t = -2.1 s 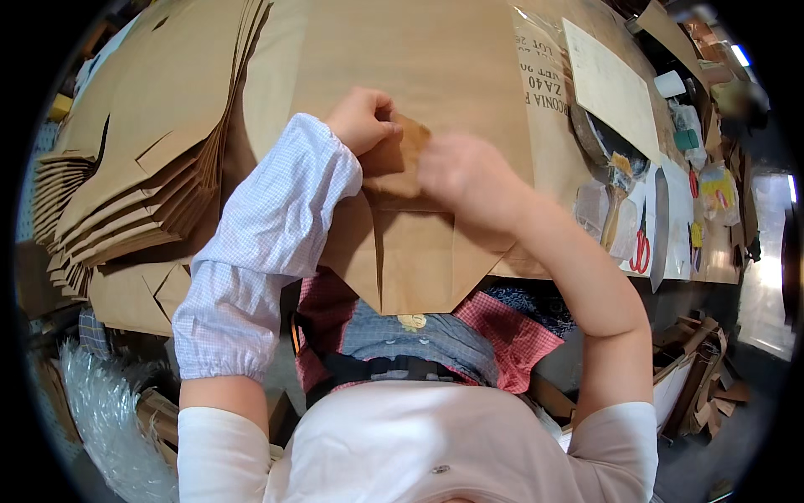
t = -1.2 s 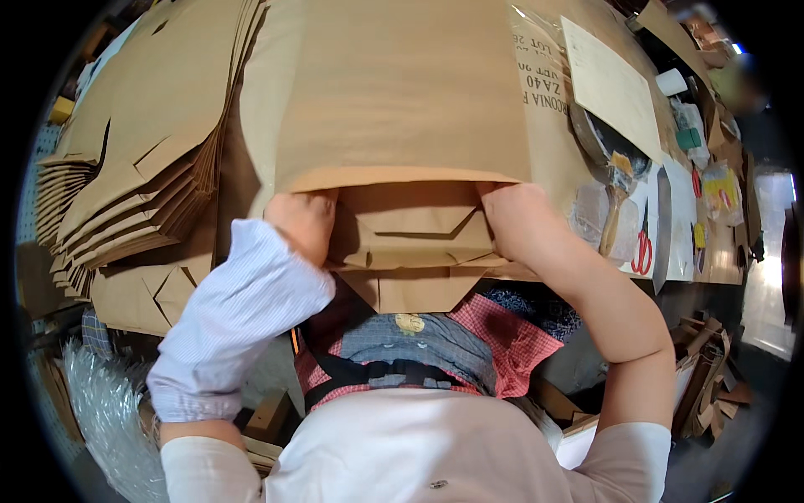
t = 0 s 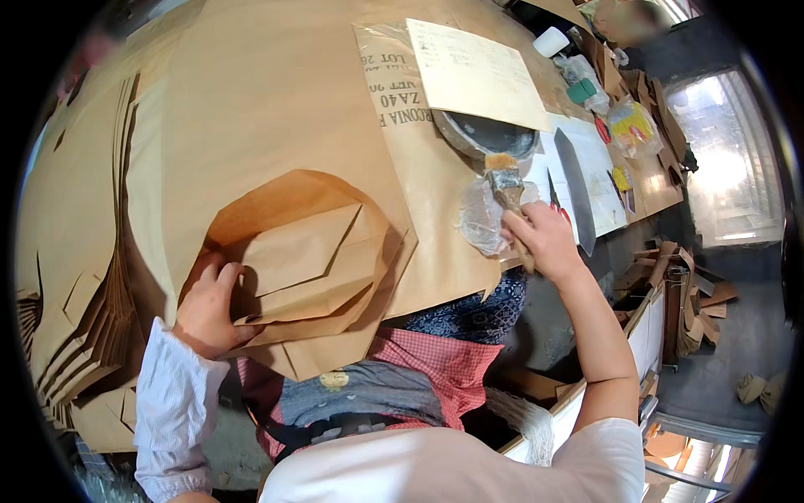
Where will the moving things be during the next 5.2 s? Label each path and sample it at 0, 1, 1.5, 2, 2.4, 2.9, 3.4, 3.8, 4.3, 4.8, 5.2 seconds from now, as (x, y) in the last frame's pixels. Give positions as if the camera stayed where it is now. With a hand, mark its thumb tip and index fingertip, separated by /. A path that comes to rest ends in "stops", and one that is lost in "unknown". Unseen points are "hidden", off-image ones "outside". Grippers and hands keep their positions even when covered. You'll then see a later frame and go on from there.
brown paper bag: (286, 176) (275, 172) (241, 214) (236, 224) (242, 214) (241, 219) (256, 218) (261, 210) (257, 226) stops
wooden-handled glue brush: (510, 201) (554, 125) (249, 259) (352, 264) (265, 288) (328, 246) (290, 274) (386, 170) (309, 196) (287, 189) (366, 309)
left hand: (252, 329)/(240, 274) (265, 356)/(217, 243) (280, 335)/(232, 229) (270, 334)/(237, 242) (256, 333)/(235, 307) (240, 275)/(234, 276) (243, 257)/(231, 255) (245, 260)/(247, 259) (209, 273)/(190, 241) (269, 296)/(241, 236) (250, 278)/(239, 229)
right hand: (517, 222)/(508, 203) (577, 119)/(564, 118) (255, 249)/(257, 254) (361, 249)/(363, 250) (305, 291)/(284, 278) (351, 237)/(350, 228) (301, 262)/(306, 266) (421, 179)/(399, 165) (352, 184)/(320, 177) (324, 173)/(302, 168) (385, 317)/(370, 301)

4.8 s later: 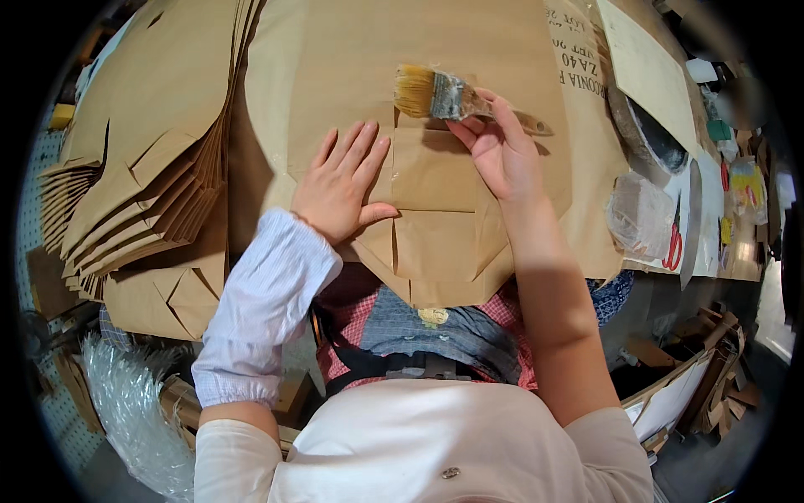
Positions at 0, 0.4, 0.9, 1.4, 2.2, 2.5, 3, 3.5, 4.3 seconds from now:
brown paper bag: (421, 138) (421, 138) (421, 138) (421, 138) (421, 138) (421, 138) (421, 138) (421, 138) (433, 88)
wooden-handled glue brush: (467, 103) (529, 257) (471, 315) (431, 303) (563, 148) (517, 84) (421, 78) (663, 191) (654, 194)
left hand: (394, 209)/(381, 136) (376, 183)/(381, 128) (381, 170)/(388, 126) (381, 157)/(389, 133) (367, 161)/(383, 137) (370, 162)/(386, 138) (377, 169)/(367, 152) (362, 165)/(358, 151) (331, 160)/(351, 137)
right hand: (503, 102)/(478, 88) (525, 273)/(520, 251) (478, 329)/(472, 317) (447, 322)/(424, 304) (557, 146)/(553, 134) (508, 81)/(509, 83) (413, 74)/(423, 78) (657, 214)/(662, 184) (519, 180)/(506, 159)

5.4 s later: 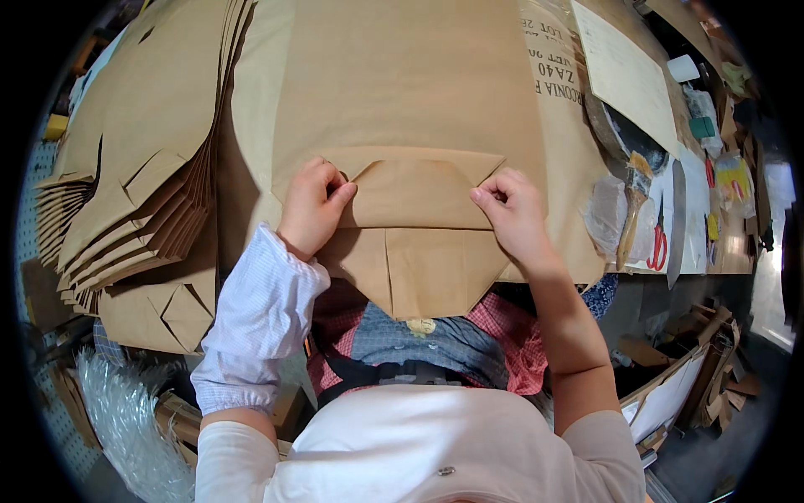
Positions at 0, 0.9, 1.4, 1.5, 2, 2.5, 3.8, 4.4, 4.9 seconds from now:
brown paper bag: (408, 113) (401, 96) (405, 97) (405, 97) (361, 20) (129, 127) (164, 91) stops
brown paper bag: (425, 270) (425, 270) (425, 270) (425, 270) (425, 270) (425, 270) (425, 270) (433, 114) (444, 122)
left hand: (350, 189)/(338, 189) (381, 231)/(341, 155) (382, 247)/(379, 172) (383, 237)/(377, 166) (373, 160)/(369, 163) (111, 232)/(121, 198) (394, 245)/(370, 173) (381, 159)/(360, 127) (346, 161)/(365, 150)
right hand: (474, 194)/(483, 197) (418, 238)/(440, 172) (418, 238)/(445, 172) (422, 236)/(448, 172) (485, 216)/(492, 174) (466, 226)/(462, 204) (431, 243)/(440, 174) (491, 162)/(486, 150) (372, 177)/(383, 177)

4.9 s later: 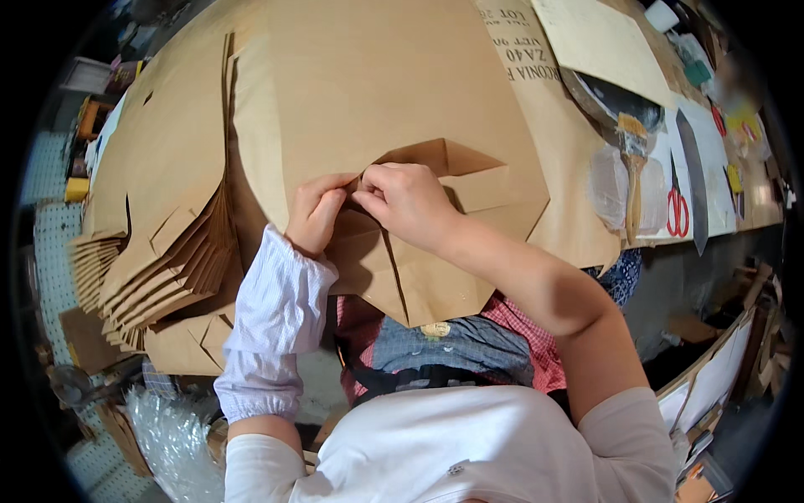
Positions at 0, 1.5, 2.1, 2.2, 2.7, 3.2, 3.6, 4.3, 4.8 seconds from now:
brown paper bag: (396, 138) (378, 145) (382, 141) (383, 147) (400, 124) (406, 111) (405, 113) (377, 156) (383, 163)
wooden-handled glue brush: (634, 160) (634, 160) (634, 160) (634, 160) (633, 166) (652, 107) (663, 126) (392, 203) (500, 236)
left hand: (339, 189)/(356, 175) (331, 232)/(332, 208) (348, 260)/(361, 223) (353, 259)/(357, 226) (367, 274)/(362, 220) (353, 289)/(340, 225) (356, 306)/(339, 199) (389, 289)/(352, 177) (386, 282)/(357, 184)
right hand: (362, 199)/(373, 197) (514, 208)/(494, 174) (482, 244)/(487, 234) (481, 220)/(490, 215) (639, 207)/(627, 181) (651, 99)/(652, 102) (671, 128)/(665, 118) (376, 206)/(379, 212) (497, 225)/(496, 221)

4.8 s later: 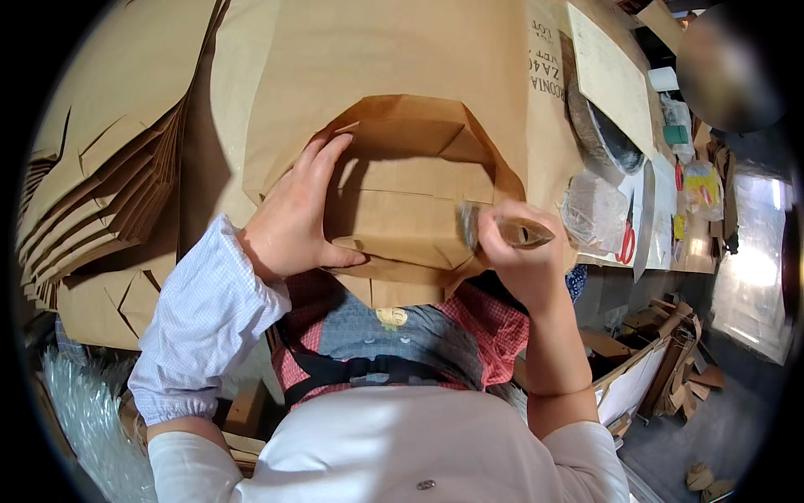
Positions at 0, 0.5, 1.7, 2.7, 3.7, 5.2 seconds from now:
brown paper bag: (392, 119) (388, 119) (393, 124) (412, 115) stops
wooden-handled glue brush: (496, 229) (399, 212) (495, 240) (451, 142) (444, 297) (529, 135)
left hand: (351, 255)/(348, 135) (322, 262)/(306, 217) (327, 168)/(326, 164) (327, 238)/(332, 175) (350, 159)/(362, 111) (337, 151)/(348, 128)
right hand: (491, 217)/(491, 212) (403, 236)/(391, 208) (501, 231)/(497, 222) (489, 150)/(461, 131) (443, 316)/(437, 297) (522, 137)/(515, 131)

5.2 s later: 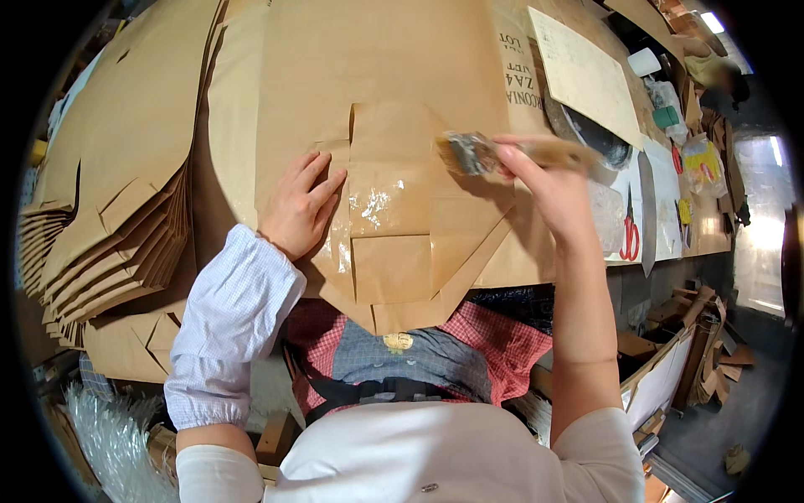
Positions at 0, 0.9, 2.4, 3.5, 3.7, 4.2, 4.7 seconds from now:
brown paper bag: (379, 138) (379, 138) (387, 140) (381, 135) (384, 115) (380, 97) (127, 78)
wooden-handled glue brush: (502, 155) (400, 97) (601, 189) stops
left hand: (334, 193)/(341, 171) (334, 197)/(325, 181) (308, 244)/(343, 202) (344, 178)/(314, 190) (346, 208)/(337, 193) (379, 235)/(376, 179) (126, 161)/(132, 141)
right hand: (496, 157)/(490, 152) (391, 98)/(397, 93) (483, 235)/(454, 205) (433, 184)/(456, 192) (424, 210)/(441, 188) (455, 208)/(476, 164) (445, 208)/(441, 189)

